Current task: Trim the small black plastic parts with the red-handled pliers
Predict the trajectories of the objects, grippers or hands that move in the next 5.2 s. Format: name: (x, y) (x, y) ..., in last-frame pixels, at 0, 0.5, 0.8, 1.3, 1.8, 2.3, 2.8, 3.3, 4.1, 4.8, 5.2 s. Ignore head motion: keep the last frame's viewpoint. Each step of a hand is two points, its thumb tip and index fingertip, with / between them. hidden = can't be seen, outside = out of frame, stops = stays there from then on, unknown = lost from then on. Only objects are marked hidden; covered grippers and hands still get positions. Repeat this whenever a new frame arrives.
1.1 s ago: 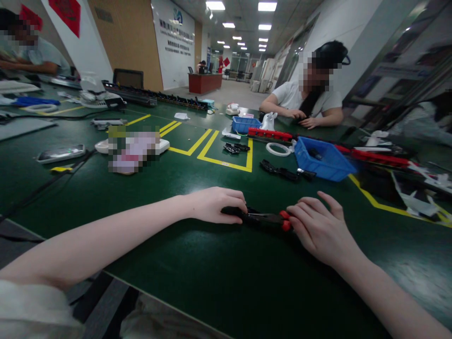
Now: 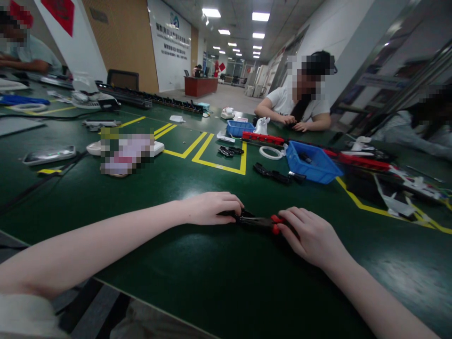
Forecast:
red-handled long-nose pliers: (273, 223) (273, 224) (273, 223) (274, 221) (273, 224) (274, 223) (274, 222) (273, 223) (274, 223) (276, 222) (286, 216)
right hand: (279, 222)/(277, 219) (272, 232)/(277, 215) (273, 231)/(279, 214) (275, 230)/(281, 212) (273, 231)/(281, 214) (274, 233)/(282, 215) (282, 225)/(280, 212) (284, 223)/(281, 215) (286, 222)/(283, 216) (289, 222)/(284, 212) (299, 214)/(292, 209)

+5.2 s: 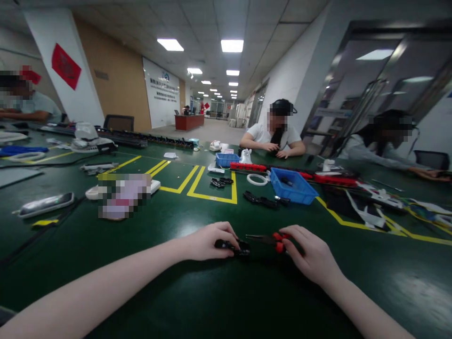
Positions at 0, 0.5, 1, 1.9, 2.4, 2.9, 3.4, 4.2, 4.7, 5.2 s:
red-handled long-nose pliers: (275, 241) (271, 242) (273, 243) (270, 237) (263, 246) (262, 246) (261, 247) (264, 247) stops
small black plastic part: (233, 247) (234, 247) (232, 246) (229, 242) stops
left hand: (231, 256)/(239, 250) (233, 257)/(241, 251) (232, 252)/(240, 249) (232, 248)/(237, 245) (230, 249)/(235, 246) (229, 246)/(233, 243) (228, 248)/(233, 244) (229, 251)/(234, 245) (228, 248)/(233, 247) (229, 250)/(236, 245)
right hand: (284, 238)/(278, 233) (278, 235)/(275, 235) (281, 253)/(278, 227) (280, 246)/(283, 226) (272, 256)/(272, 237) (270, 256)/(271, 237) (271, 257)/(272, 238) (272, 257)/(273, 240) stops

